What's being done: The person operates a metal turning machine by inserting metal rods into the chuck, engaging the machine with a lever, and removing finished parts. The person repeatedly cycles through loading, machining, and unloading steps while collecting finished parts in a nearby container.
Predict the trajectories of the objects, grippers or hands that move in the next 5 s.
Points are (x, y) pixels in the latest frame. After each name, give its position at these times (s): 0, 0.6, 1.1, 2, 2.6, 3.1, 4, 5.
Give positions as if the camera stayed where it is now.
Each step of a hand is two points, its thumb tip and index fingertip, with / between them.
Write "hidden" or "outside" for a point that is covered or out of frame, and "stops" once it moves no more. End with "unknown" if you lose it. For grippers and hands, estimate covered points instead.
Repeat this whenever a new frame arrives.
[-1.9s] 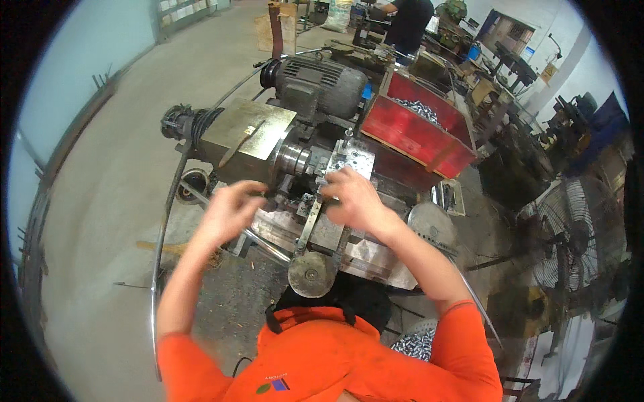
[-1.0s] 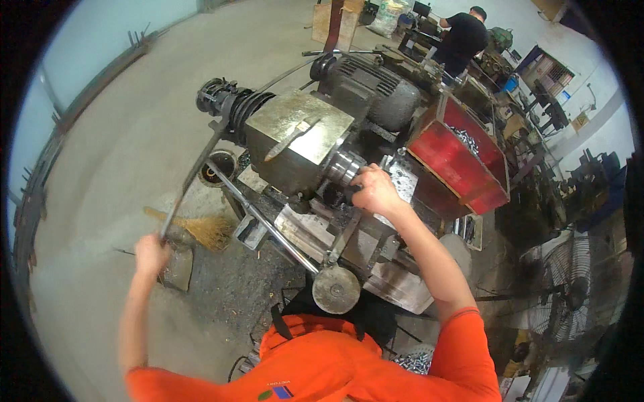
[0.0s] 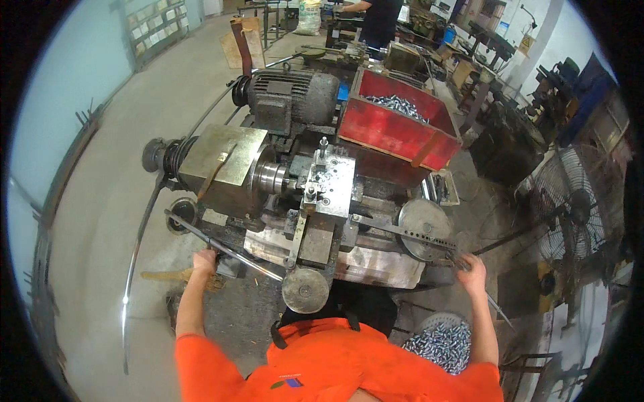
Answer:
long curved steel clamping lever: (137, 246) (137, 246) (137, 246) (137, 246) (137, 246) (140, 260) (160, 230) (153, 220)
steel lever with large round hub: (483, 291) (443, 307) (424, 307) (481, 285) (477, 290) (478, 293) (479, 299) (479, 299)
small shiny metal workpiece: (293, 184) (293, 184) (293, 184) (293, 184) (293, 184) (293, 184) (286, 181) (462, 316)
left hand: (214, 264)/(211, 257) (198, 223)/(198, 222) (192, 222)/(191, 224) (219, 260)/(207, 258) (229, 270)/(220, 265) (158, 241)/(152, 232) (162, 288)/(155, 289) (157, 250)/(161, 250)
right hand: (461, 273)/(463, 257) (439, 341)/(443, 339) (410, 348)/(408, 337) (465, 294)/(483, 276) (466, 293)/(481, 279) (387, 199)/(377, 177) (288, 194)/(290, 187) (454, 320)/(457, 313)

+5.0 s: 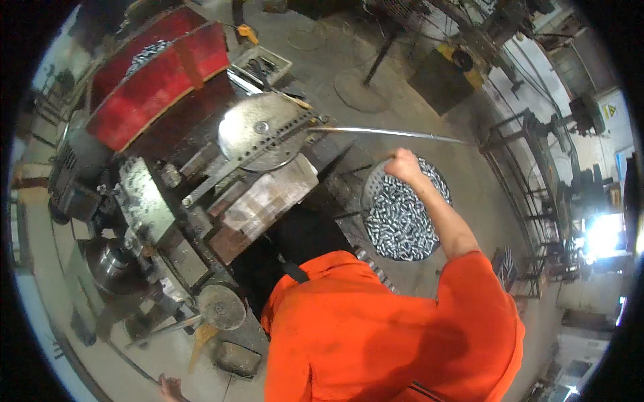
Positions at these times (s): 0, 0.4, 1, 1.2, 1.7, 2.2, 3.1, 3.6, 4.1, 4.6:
long curved steel clamping lever: (136, 367) (136, 378) (137, 377) (137, 375) (138, 378) outside outside outside (159, 383) (150, 398)
small shiny metal workpiece: (391, 159) (378, 188) hidden hidden hidden hidden hidden hidden hidden hidden
small shiny metal workpiece: hidden hidden hidden hidden (376, 174) (345, 180) (215, 240) (143, 203) stops
left hand: (160, 379)/(162, 373) (159, 387)/(160, 385) (159, 385)/(161, 385) (162, 383)/(162, 382) (162, 386)/(164, 386) (160, 372)/(145, 364) (193, 294)/(201, 292) outside/(163, 399) (203, 398)/(201, 401) outside
right hand: (388, 168)/(385, 158) (379, 193)/(380, 190) (381, 193)/(379, 185) (385, 193)/(381, 185) (381, 190)/(379, 182) (353, 196)/(344, 184) (224, 298)/(204, 299) (142, 240)/(137, 237) (139, 248)/(136, 241) (141, 251)/(135, 246)

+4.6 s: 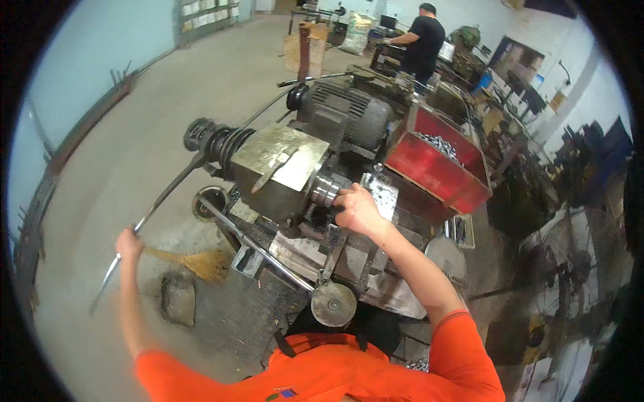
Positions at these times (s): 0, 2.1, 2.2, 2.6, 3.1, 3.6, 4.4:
long curved steel clamping lever: (148, 216) (166, 222) (166, 222) (166, 222) (166, 222) (163, 227) (192, 214)
small shiny metal workpiece: (339, 195) (324, 198) (324, 198) (324, 198) (324, 198) (336, 199) (321, 193)
left hand: (134, 236)/(132, 231) (231, 215)/(231, 217) (231, 214)/(232, 218) (240, 259)/(227, 255) (239, 267)/(230, 260) (161, 231)/(156, 221) (177, 269)/(166, 269)
right hand: (343, 217)/(340, 208) (474, 336)/(485, 328) (477, 331)/(490, 322) (430, 346)/(442, 333) (429, 325)/(431, 313) (349, 215)/(348, 203) (334, 212)/(336, 205)

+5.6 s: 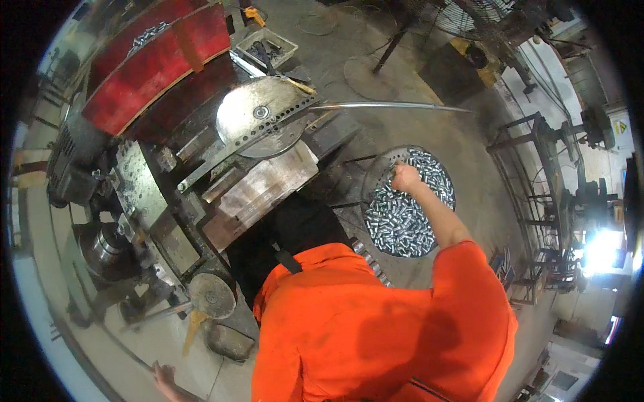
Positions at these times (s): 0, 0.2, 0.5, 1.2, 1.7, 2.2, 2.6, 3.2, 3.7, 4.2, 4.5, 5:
long curved steel clamping lever: (129, 352) (130, 354) (129, 353) (167, 386) (167, 386) (167, 386) (167, 386) (141, 357) (143, 367) stops
steel lever with large round hub: (397, 105) (397, 105) (397, 105) (397, 105) (397, 105) (397, 105) (397, 105) (397, 105) (397, 105) (394, 105) (398, 100) (359, 177)
steel tool block on sliding carriage: (141, 185) (141, 185) (141, 185) (141, 185) (141, 185) (141, 185) (141, 185) (141, 185) (141, 185) (141, 185) (156, 173) (158, 178)
small shiny metal workpiece: hidden hidden (390, 164) (182, 280) (159, 270) (134, 273) (123, 224) (120, 229) stops
left hand: (154, 362)/(154, 361) (157, 365)/(157, 364) (161, 368)/(158, 369) (185, 264)/(200, 265) (167, 254)/(177, 254) (131, 283)/(136, 276) (164, 385)/(156, 382) (187, 392)/(184, 393) (157, 366)/(151, 366) (183, 310)/(177, 312) (144, 320)/(149, 319) (142, 313)/(143, 314)
right hand: (395, 179)/(394, 172) (390, 174)/(390, 169) (387, 174)/(387, 165) (242, 265)/(202, 276) (202, 269)/(177, 272) (156, 261)/(144, 258) (134, 223)/(132, 221) (137, 229)/(136, 221) (146, 230)/(128, 227) (350, 116)/(340, 100) (405, 108)/(405, 102) (377, 214)/(371, 207)

